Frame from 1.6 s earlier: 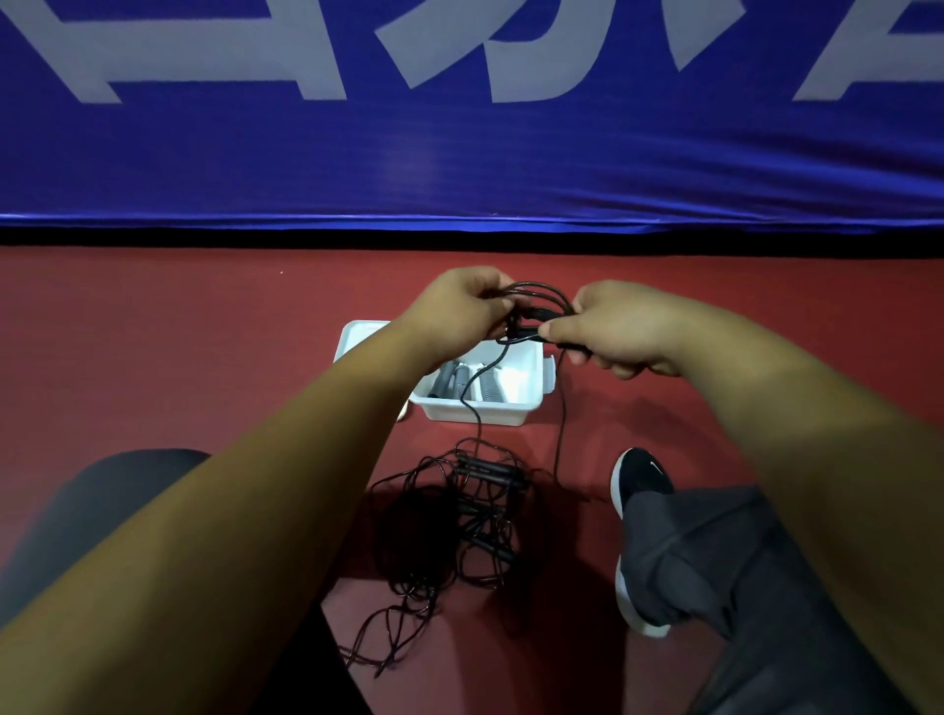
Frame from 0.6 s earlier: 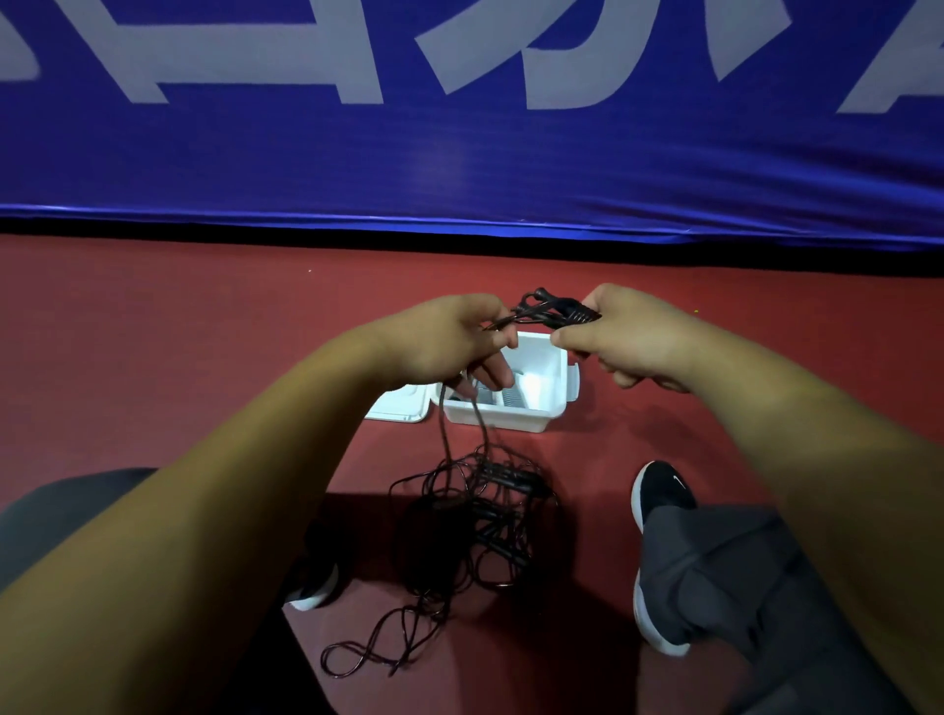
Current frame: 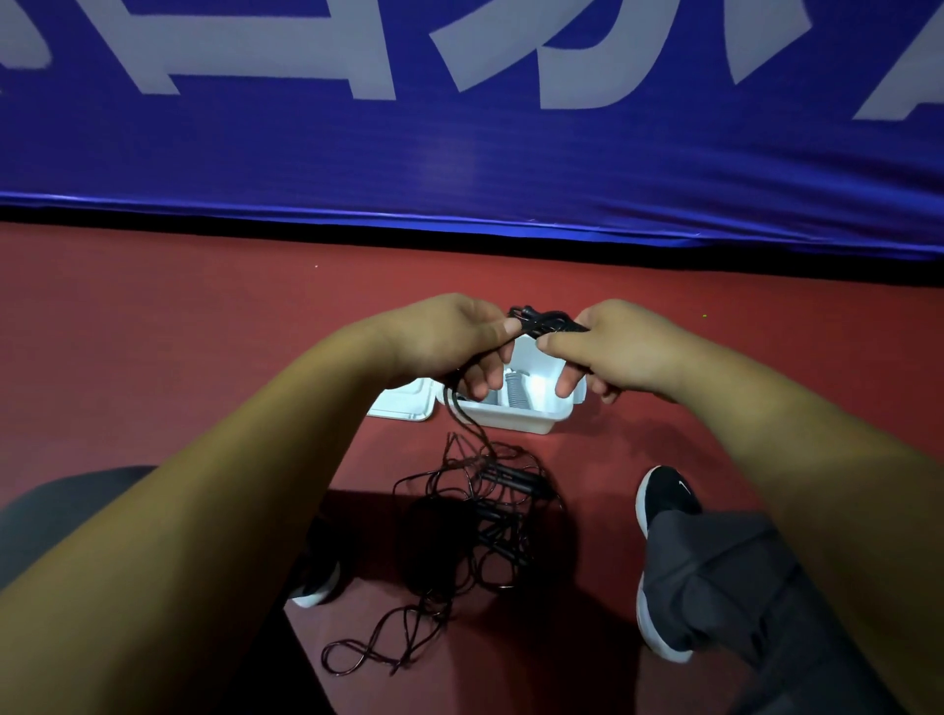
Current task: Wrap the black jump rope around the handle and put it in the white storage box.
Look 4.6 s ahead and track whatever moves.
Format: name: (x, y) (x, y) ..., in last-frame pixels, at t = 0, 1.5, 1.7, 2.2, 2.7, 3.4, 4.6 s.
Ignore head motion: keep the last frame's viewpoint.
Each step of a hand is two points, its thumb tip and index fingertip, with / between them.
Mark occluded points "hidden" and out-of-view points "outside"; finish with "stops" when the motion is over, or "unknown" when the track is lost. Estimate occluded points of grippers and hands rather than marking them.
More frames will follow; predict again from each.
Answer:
black jump rope: (558, 324) (540, 322) (543, 321) (552, 339) (551, 310) (555, 309) (557, 297)
left hand: (516, 321)/(506, 358) (504, 308)/(512, 323) (506, 306)/(515, 319) (511, 328)/(518, 340) (515, 339)/(510, 364) (511, 352)/(486, 346) (489, 369)/(501, 373)
right hand: (540, 339)/(560, 352) (539, 349)/(537, 352) (544, 348)/(542, 351) (557, 360)/(546, 361) (540, 329)/(539, 334) (534, 273)/(538, 300) (540, 266)/(543, 285)

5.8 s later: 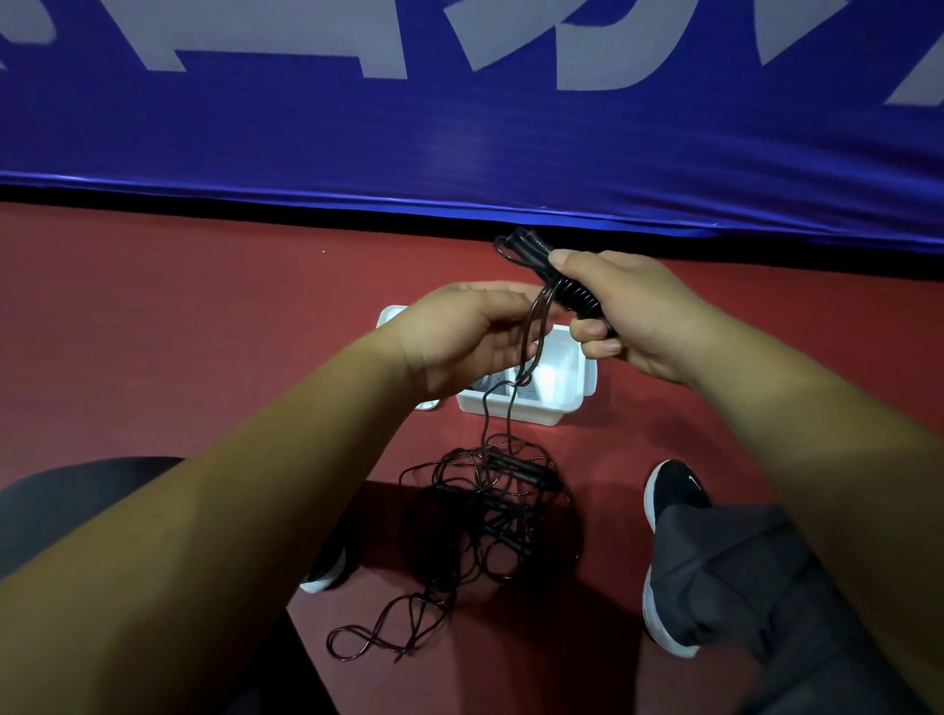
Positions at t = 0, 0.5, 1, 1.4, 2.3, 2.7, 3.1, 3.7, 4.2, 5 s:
black jump rope: (572, 292) (560, 275) (581, 253) (579, 282) (535, 338) (526, 393) (553, 327) (565, 296) (575, 286) (539, 380)
left hand: (533, 309)/(554, 304) (527, 314)/(546, 297) (524, 299)/(553, 274) (542, 299)/(555, 308) (492, 354)/(498, 358) (511, 310)/(530, 309) (513, 327)/(543, 328) (502, 303)/(506, 324) (511, 324)/(523, 329) (497, 306)/(504, 305)
right hand: (555, 258)/(566, 283) (528, 285)/(575, 283) (546, 258)/(588, 261) (575, 244)/(568, 286) (517, 335)/(519, 358) (512, 408)/(528, 412) (542, 344)/(549, 350) (558, 242)/(549, 293) (556, 248)/(551, 275) (505, 354)/(513, 384)

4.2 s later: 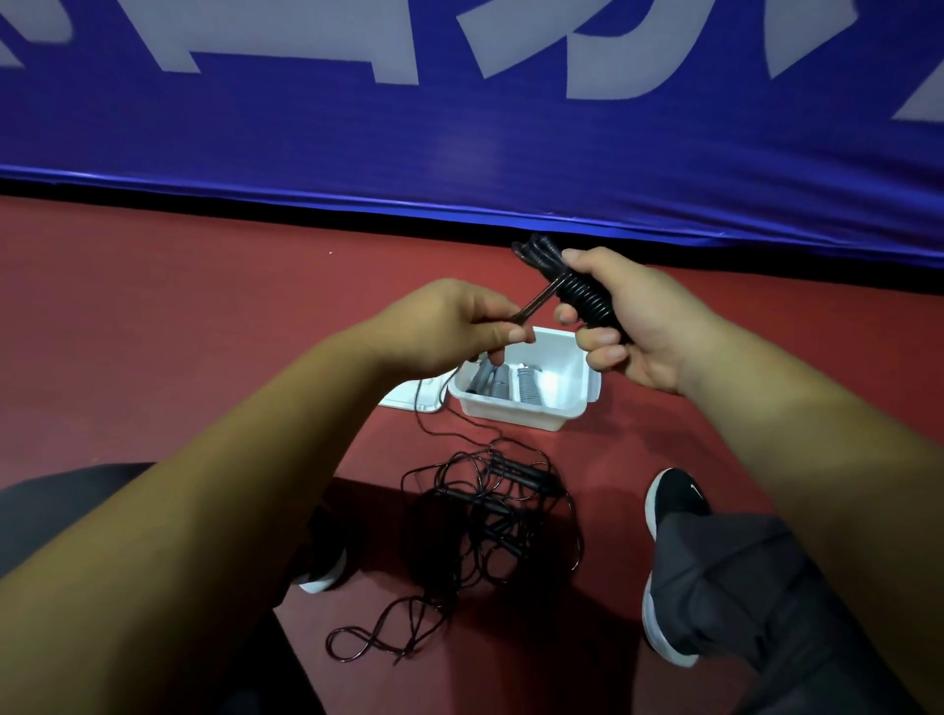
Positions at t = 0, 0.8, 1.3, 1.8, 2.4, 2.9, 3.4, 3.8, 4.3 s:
black jump rope: (584, 295) (546, 387) (568, 313) (560, 297) (544, 385) (534, 327) (520, 329) (535, 315) (531, 317)
left hand: (520, 331)/(531, 336) (506, 313)/(513, 312) (505, 332)/(508, 332) (506, 321)/(512, 329) (477, 334)/(497, 334) (486, 335)/(496, 346) (471, 344)/(452, 347) (488, 309)/(500, 325) (477, 362)/(463, 351)
right hand: (566, 256)/(560, 283) (513, 360)/(520, 390) (552, 267)/(541, 308) (543, 250)/(537, 286) (494, 363)/(497, 405) (517, 340)/(527, 350) (498, 295)/(506, 322) (527, 264)/(516, 296) (505, 265)/(506, 295)

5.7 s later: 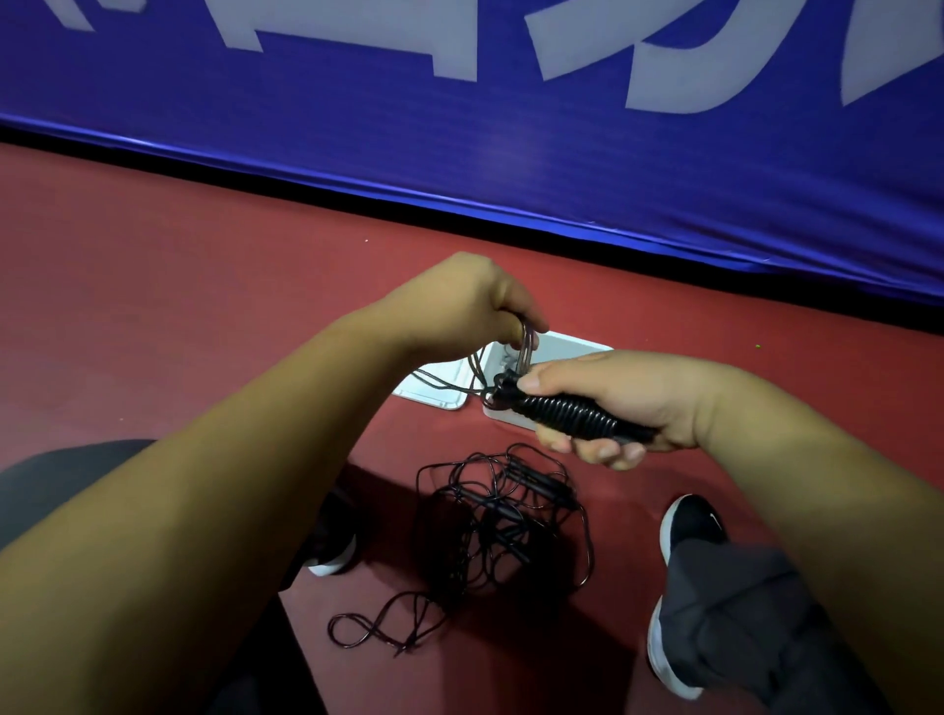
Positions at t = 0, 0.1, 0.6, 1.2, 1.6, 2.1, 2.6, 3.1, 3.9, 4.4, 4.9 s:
black jump rope: (571, 414) (567, 413) (582, 357) (603, 328) (600, 337) (584, 395) (596, 410) (583, 340) (596, 327) (611, 344) (592, 363)
left hand: (513, 330)/(541, 323) (515, 325)/(547, 325) (504, 339)/(508, 337) (533, 262)/(555, 291) (517, 356)/(528, 337) (509, 336)/(530, 345) (528, 345)/(539, 345) (536, 377)/(531, 356) (559, 326)/(587, 314) (535, 328)/(544, 346) (520, 364)/(525, 363)
right hand: (518, 388)/(541, 436) (519, 386)/(532, 409) (554, 325)/(551, 334) (590, 263)/(555, 296) (569, 283)/(560, 331) (542, 354)/(515, 416) (540, 383)/(550, 413) (555, 347)/(558, 342) (583, 342)/(578, 322) (581, 320)/(578, 315) (559, 302)/(550, 362)

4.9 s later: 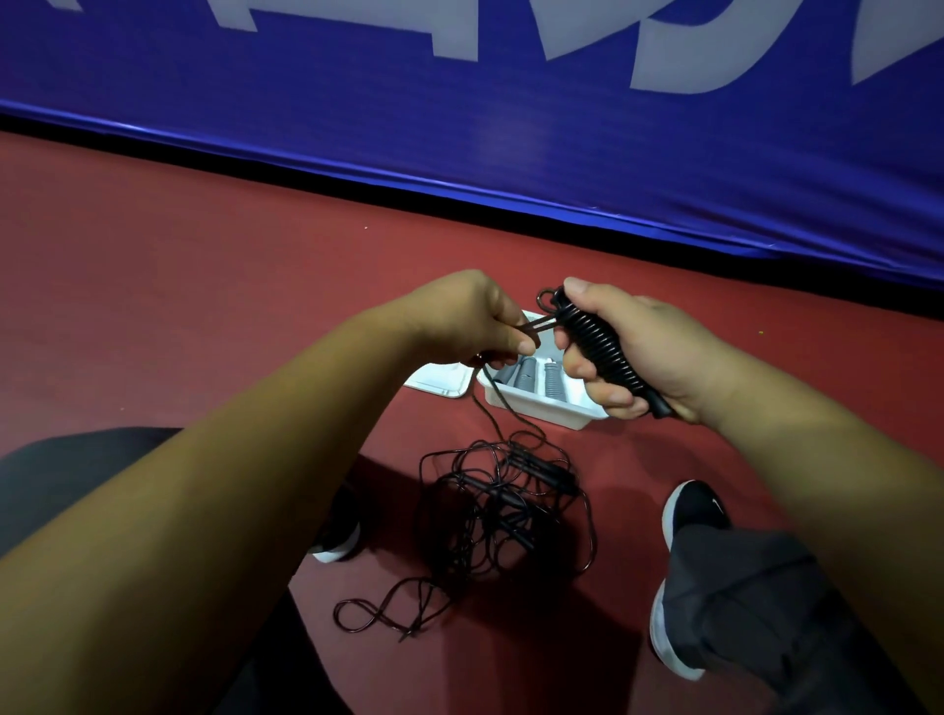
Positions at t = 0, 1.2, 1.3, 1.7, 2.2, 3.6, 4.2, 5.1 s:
black jump rope: (599, 346) (607, 363) (607, 360) (623, 328) (615, 335) (586, 415) (600, 386) (600, 363)
left hand: (526, 349)/(530, 348) (553, 323)/(566, 306) (556, 334)/(557, 316) (567, 269)/(575, 311) (533, 312)/(527, 335) (572, 340)/(575, 320) (552, 303)/(576, 296) (566, 329)/(551, 312)
right hand: (566, 284)/(557, 346) (559, 350)/(559, 341) (567, 358)/(566, 335) (611, 250)/(585, 295) (600, 265)/(577, 304) (529, 375)/(568, 465) (549, 330)/(551, 358) (589, 289)/(579, 321)

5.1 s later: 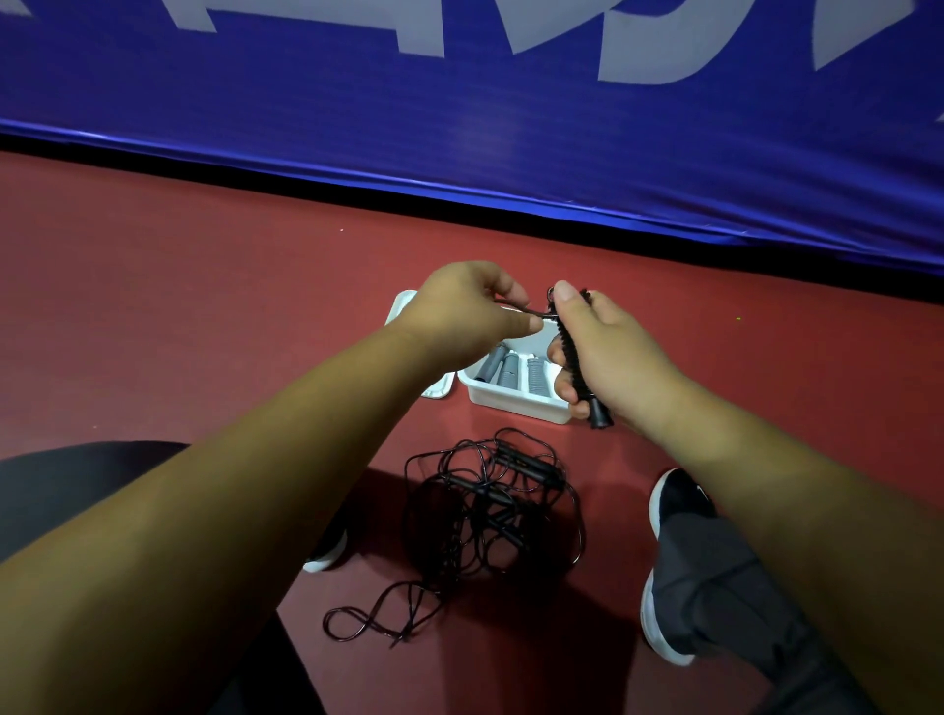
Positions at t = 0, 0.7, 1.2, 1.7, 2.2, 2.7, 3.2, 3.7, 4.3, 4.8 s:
black jump rope: (574, 358) (548, 330) (563, 368) (567, 358) (573, 360) stops
left hand: (538, 325)/(523, 309) (521, 349)/(533, 349) (505, 296)/(516, 287) (516, 304)/(521, 300) (522, 305)/(531, 300) (521, 295)/(527, 298) (521, 308)/(535, 303) (539, 306)/(539, 307) (528, 313)/(535, 310) (540, 312)/(546, 296)
right hand: (559, 284)/(551, 317) (524, 337)/(535, 317) (547, 302)/(541, 313) (559, 299)/(534, 322) (566, 304)/(540, 316) (567, 304)/(545, 312) (561, 300)/(540, 316) (570, 309)/(546, 315) (569, 305)/(547, 317) (576, 308)/(554, 322)

